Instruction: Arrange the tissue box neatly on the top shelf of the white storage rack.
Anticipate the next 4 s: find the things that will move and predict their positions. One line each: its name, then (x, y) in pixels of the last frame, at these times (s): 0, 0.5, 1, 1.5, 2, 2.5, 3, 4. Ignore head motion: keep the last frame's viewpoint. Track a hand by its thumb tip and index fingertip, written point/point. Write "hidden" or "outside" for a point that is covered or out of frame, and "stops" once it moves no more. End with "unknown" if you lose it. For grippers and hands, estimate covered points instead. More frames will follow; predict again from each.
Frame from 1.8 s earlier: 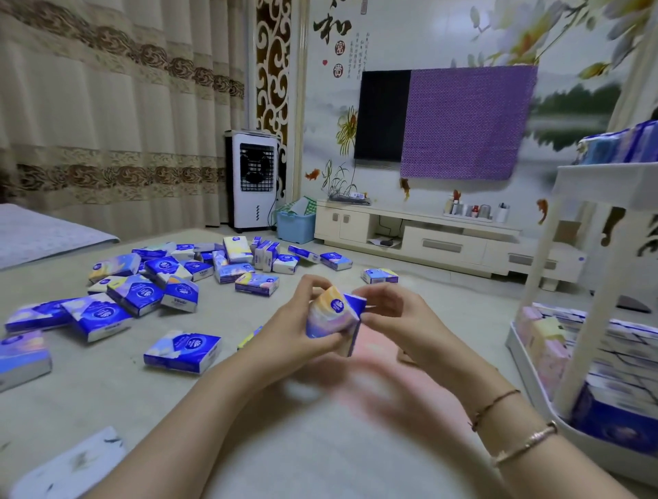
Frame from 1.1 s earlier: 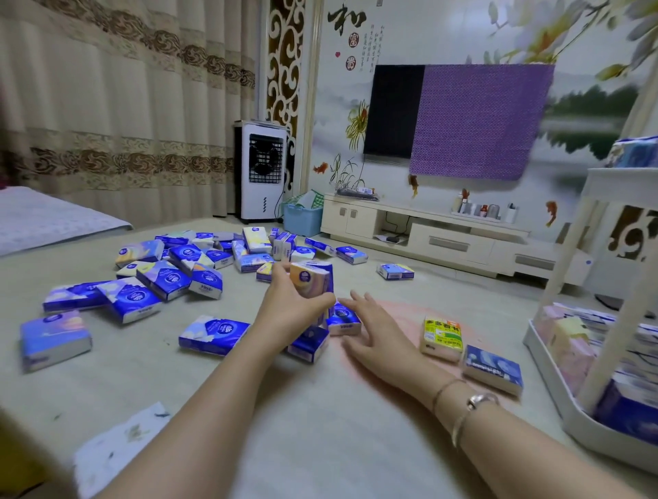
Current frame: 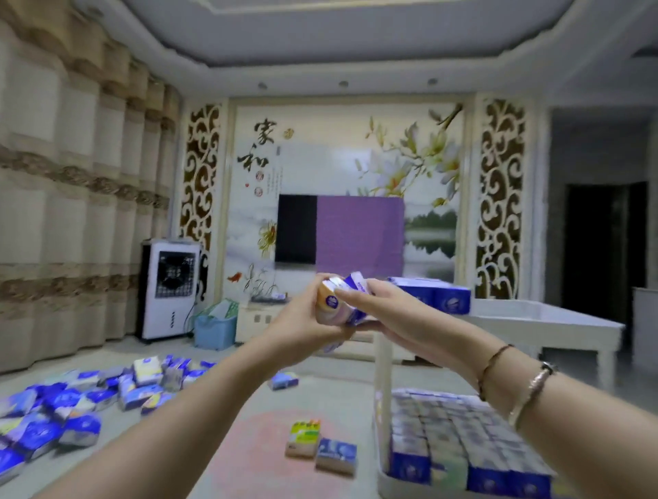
bunch of orange and blue tissue packs: (341, 298) (480, 254) (466, 288) (466, 297) stops
blue tissue pack: (174, 471) (174, 471) (174, 471) (174, 471) (174, 471) (174, 471) (174, 471) (180, 448)
left hand: (357, 330)/(351, 287) (448, 292)/(461, 248) (412, 261)/(414, 268) (431, 280)/(425, 288) (431, 280)/(428, 285) (404, 259)/(409, 260) (216, 359)/(230, 354) (136, 475)/(143, 443)
right hand: (333, 297)/(328, 306) (459, 259)/(471, 241) (443, 294)/(450, 279) (458, 296)/(460, 297) (460, 307)/(455, 304) (471, 260)/(457, 241) (325, 316)/(299, 304) (183, 458)/(202, 425)

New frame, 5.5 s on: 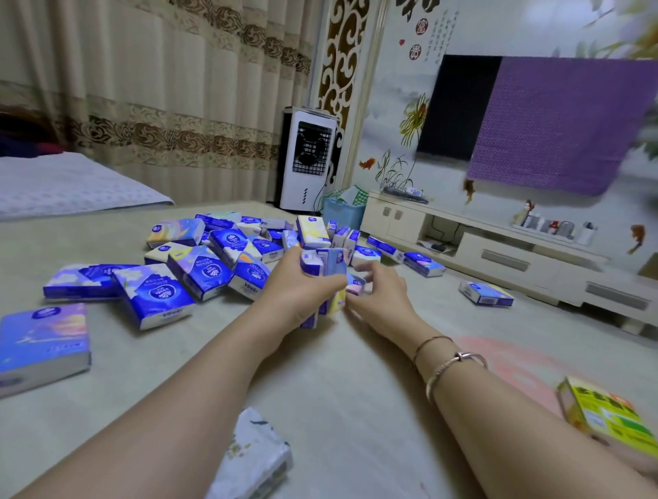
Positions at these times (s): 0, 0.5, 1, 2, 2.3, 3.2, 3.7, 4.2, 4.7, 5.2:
bunch of blue tissue packs: (321, 276) (584, 207) hidden hidden hidden outside hidden hidden hidden hidden
blue tissue pack: (332, 268) outside hidden hidden hidden hidden hidden hidden hidden hidden
left hand: (342, 271)/(327, 255) outside unknown
right hand: (344, 291)/(354, 268) (651, 183)/(643, 139) unknown

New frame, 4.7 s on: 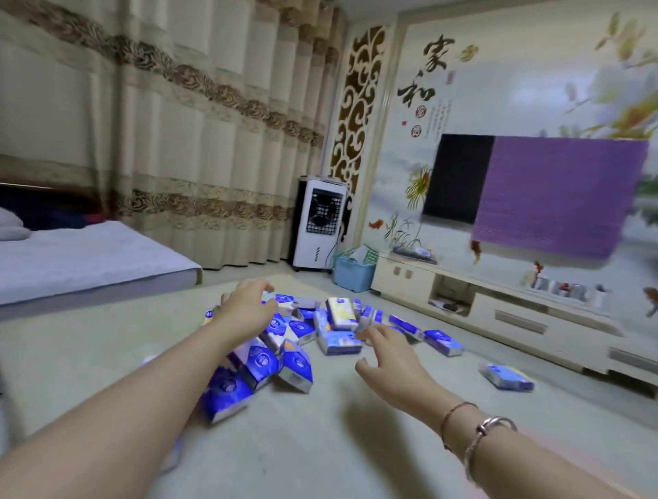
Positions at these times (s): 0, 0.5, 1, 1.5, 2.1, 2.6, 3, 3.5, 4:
bunch of yellow and blue tissue packs: hidden (305, 354) (358, 413) (473, 475) (562, 496) outside (591, 496) outside outside
bunch of light and dark blue tissue packs: (296, 367) (296, 367) (408, 462) outside stops
blue tissue pack: hidden hidden (339, 485) outside stops
blue tissue pack: (257, 362) (257, 362) (343, 457) outside stops
pale yellow tissue pack: hidden (243, 340) (284, 388) (378, 435) stops
orange and blue tissue pack: hidden (250, 317) (302, 362) (357, 391) (457, 445) stops
left hand: (272, 299)/(273, 289) (322, 327)/(316, 317) (374, 372)/(368, 367) (480, 399)/(477, 413) outside/(547, 444) outside/(627, 465) (650, 498)/(571, 428) outside outside
right hand: (358, 357)/(355, 331) (322, 314)/(331, 320) (375, 369)/(380, 362) (561, 467)/(532, 440) outside outside outside outside outside

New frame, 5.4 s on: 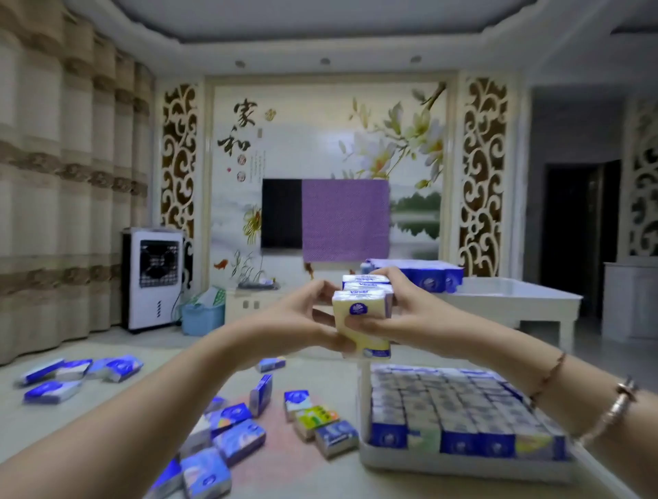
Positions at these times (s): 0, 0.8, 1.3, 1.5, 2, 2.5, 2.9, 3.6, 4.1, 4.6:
bunch of yellow and blue tissue packs: (364, 312) (466, 266) (465, 278) (460, 278) (464, 279) (464, 279) (464, 279) (464, 279) (464, 279) hidden
light blue tissue pack: (240, 440) (240, 440) (240, 440) (240, 440) (240, 440) (240, 440) (239, 434) (294, 358) (503, 255) (469, 268)
left hand: (351, 350)/(353, 305) (431, 277)/(430, 261) (431, 279)/(430, 260) (433, 280)/(431, 261) (432, 273)/(417, 244) (270, 369)/(264, 345) (220, 419)/(219, 390) (265, 388)/(274, 385) (433, 287)/(429, 250) (420, 306)/(428, 282)
right hand: (345, 321)/(357, 286) (453, 258)/(457, 260) (466, 291)/(468, 287) (464, 286)/(460, 286) (455, 277)/(469, 247) (345, 373)/(322, 338) (248, 431)/(257, 416) (305, 354)/(303, 336) (504, 252)/(500, 233) (471, 267)/(464, 238)

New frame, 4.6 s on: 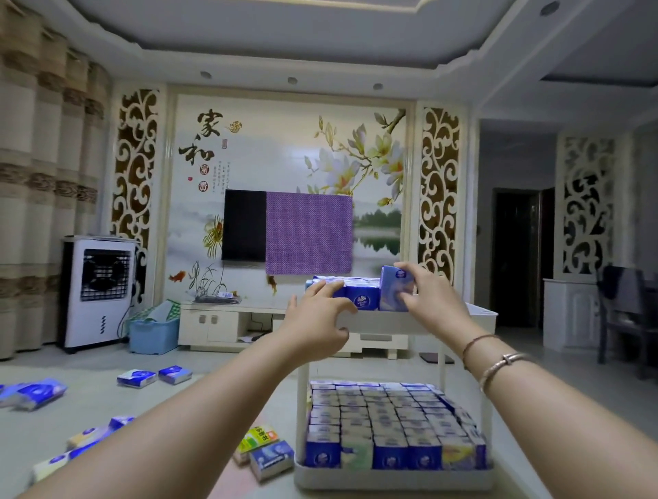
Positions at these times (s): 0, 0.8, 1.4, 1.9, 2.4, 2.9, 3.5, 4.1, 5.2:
bunch of light and dark blue tissue packs: outside outside outside (111, 460) (128, 447) (64, 437) (97, 415) (300, 287) (407, 280)
left hand: (349, 325)/(359, 302) (214, 397)/(227, 369) outside/(156, 488) (135, 466)/(127, 444) (132, 468)/(139, 426) (100, 420)/(70, 377) (121, 412)/(105, 398) (309, 262)/(299, 261) (378, 277)/(375, 285)
right hand: (400, 287)/(395, 259) (275, 383)/(256, 369) (180, 457)/(170, 449) (168, 458)/(171, 426) (158, 456)/(172, 422) (148, 432)/(153, 415) (123, 408)/(130, 400) (272, 323)/(291, 305) (410, 293)/(409, 286)

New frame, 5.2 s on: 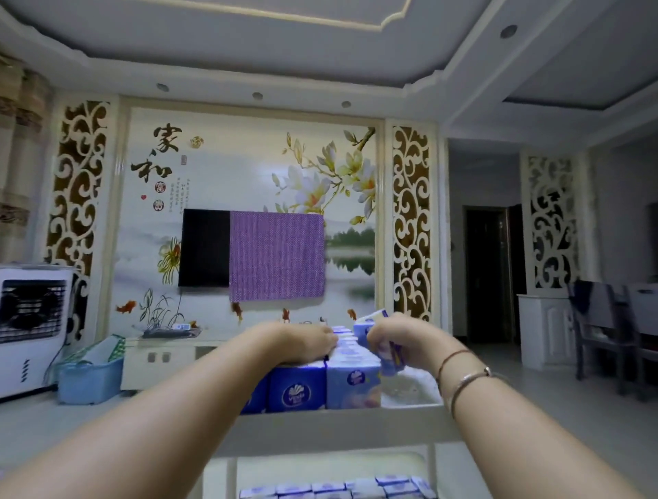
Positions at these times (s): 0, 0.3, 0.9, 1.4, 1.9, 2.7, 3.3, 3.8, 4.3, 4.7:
left hand: (336, 332)/(333, 340) (335, 337)/(330, 349) (331, 338)/(330, 345) (270, 320)/(278, 326) outside outside outside outside outside outside
right hand: (384, 353)/(381, 344) (383, 365)/(383, 361) (371, 368)/(374, 372) (342, 303)/(328, 290) outside outside outside outside outside outside

